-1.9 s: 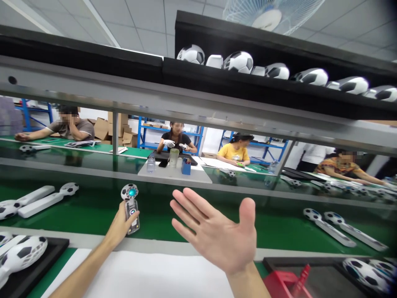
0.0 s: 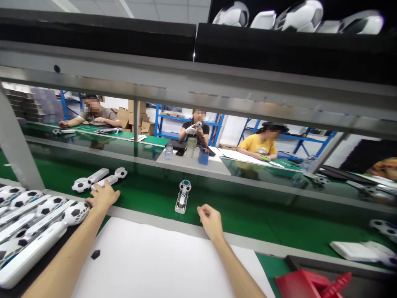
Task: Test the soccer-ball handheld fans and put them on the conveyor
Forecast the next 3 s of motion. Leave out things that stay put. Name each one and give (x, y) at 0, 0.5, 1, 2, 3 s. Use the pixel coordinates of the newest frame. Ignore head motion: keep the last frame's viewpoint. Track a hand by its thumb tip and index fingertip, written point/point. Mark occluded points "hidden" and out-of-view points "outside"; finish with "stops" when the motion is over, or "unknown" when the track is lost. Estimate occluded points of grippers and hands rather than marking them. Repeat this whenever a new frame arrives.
soccer-ball handheld fan: (110, 180) (125, 183) (136, 183) (239, 186) hidden
soccer-ball handheld fan: (90, 180) (90, 180) (90, 180) (122, 180) (155, 185)
right hand: (197, 205)/(200, 215) (197, 205)/(198, 212) (194, 198)/(195, 203) (210, 192)/(208, 180) (207, 202)/(206, 174)

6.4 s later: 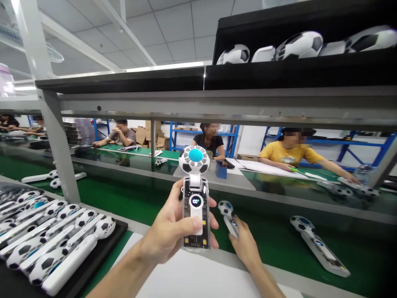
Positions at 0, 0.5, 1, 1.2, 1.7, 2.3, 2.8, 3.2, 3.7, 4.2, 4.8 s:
soccer-ball handheld fan: (228, 218) (244, 236) stops
soccer-ball handheld fan: (195, 197) (179, 203) (161, 209) (175, 217) (163, 215) (165, 215) (166, 219) (169, 221) (173, 229) (208, 220) (241, 221)
right hand: (231, 230)/(232, 215) (258, 208)/(252, 201) (206, 249)/(205, 212) (188, 246)/(185, 227) (186, 248)/(185, 238) (180, 244)/(177, 226) (182, 245)/(180, 229) (183, 244)/(179, 231) (187, 239)/(186, 225) (211, 221)/(208, 225) (232, 225)/(234, 220)

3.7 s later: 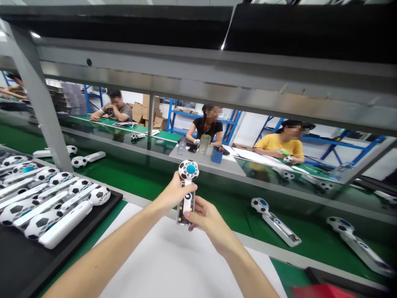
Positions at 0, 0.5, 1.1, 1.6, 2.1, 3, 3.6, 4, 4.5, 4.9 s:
soccer-ball handheld fan: (187, 193) (211, 194) (239, 198) (316, 219) stops
left hand: (197, 184)/(191, 177) (188, 190)/(188, 186) (175, 195)/(179, 197) (179, 197)/(177, 202) stops
right hand: (182, 210)/(182, 199) (203, 198)/(200, 201) (222, 202)/(225, 198) (194, 210)/(195, 212) stops

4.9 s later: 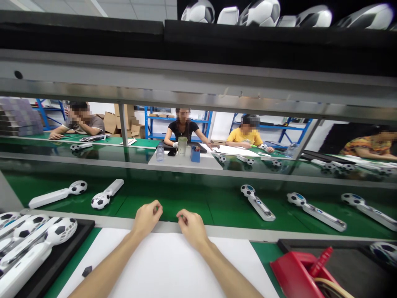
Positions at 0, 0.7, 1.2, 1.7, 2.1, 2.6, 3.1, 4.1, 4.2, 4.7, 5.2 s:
soccer-ball handheld fan: (107, 194) (115, 192) (132, 198) (140, 209) (138, 214) (138, 203) (128, 215) (120, 227) (120, 226) (118, 226) (115, 240)
left hand: (160, 207)/(159, 213) (129, 191)/(127, 184) (136, 186)/(135, 187) (143, 179)/(148, 186) (142, 170)/(158, 170) (148, 186)/(143, 173) (142, 203)/(131, 186) (147, 186)/(137, 178) (146, 186)/(135, 181) (152, 185)/(143, 179) (157, 185)/(156, 168)
right hand: (178, 216)/(178, 218) (181, 216)/(177, 218) (173, 213)/(171, 200) (168, 230)/(157, 200) (163, 236)/(157, 209) (164, 223)/(162, 198) (168, 242)/(157, 212) (162, 255)/(153, 211) (163, 255)/(154, 210) (161, 253)/(153, 212) (165, 263)/(160, 196)

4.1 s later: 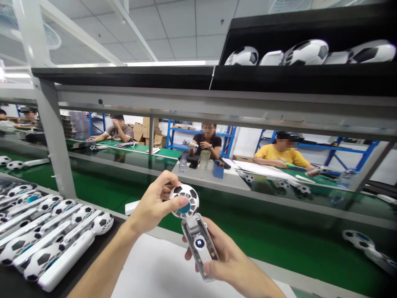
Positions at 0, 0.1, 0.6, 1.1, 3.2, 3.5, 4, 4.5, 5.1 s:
soccer-ball handheld fan: (194, 230) (195, 230) (196, 229) (202, 238) hidden (187, 219) (188, 219) (187, 216) (190, 211)
left hand: (189, 198)/(177, 189) (188, 198)/(176, 191) (193, 198)/(183, 190) (198, 198)/(193, 181) unknown
right hand: (202, 269)/(187, 222) (203, 269)/(188, 222) (201, 266)/(188, 223) (208, 277)/(195, 208) (215, 239)/(204, 223) (192, 243)/(185, 219) (192, 239)/(186, 218) (190, 242)/(186, 214) (186, 245)/(184, 226)

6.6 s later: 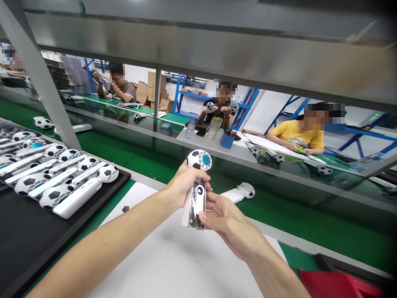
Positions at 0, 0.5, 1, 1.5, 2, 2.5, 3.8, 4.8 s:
soccer-ball handheld fan: (197, 189) (193, 183) (198, 175) (192, 170) (198, 168) (196, 167) (211, 195) (203, 186)
soccer-ball handheld fan: (238, 194) (238, 194) (238, 194) (271, 199) (268, 186) (285, 173) (192, 228) (166, 228)
left hand: (209, 177)/(201, 168) (205, 174)/(197, 168) (203, 176)/(202, 179) (196, 177)/(194, 172) (196, 166)/(203, 169) (197, 172)/(198, 169) (227, 185)/(218, 181) (229, 184)/(220, 140)
right hand: (195, 212)/(189, 198) (195, 202)/(187, 193) (225, 185)/(224, 187) (240, 200)/(247, 199) (257, 180)/(258, 182) (277, 173)/(280, 172) (210, 225)/(212, 229) (188, 237)/(182, 206)

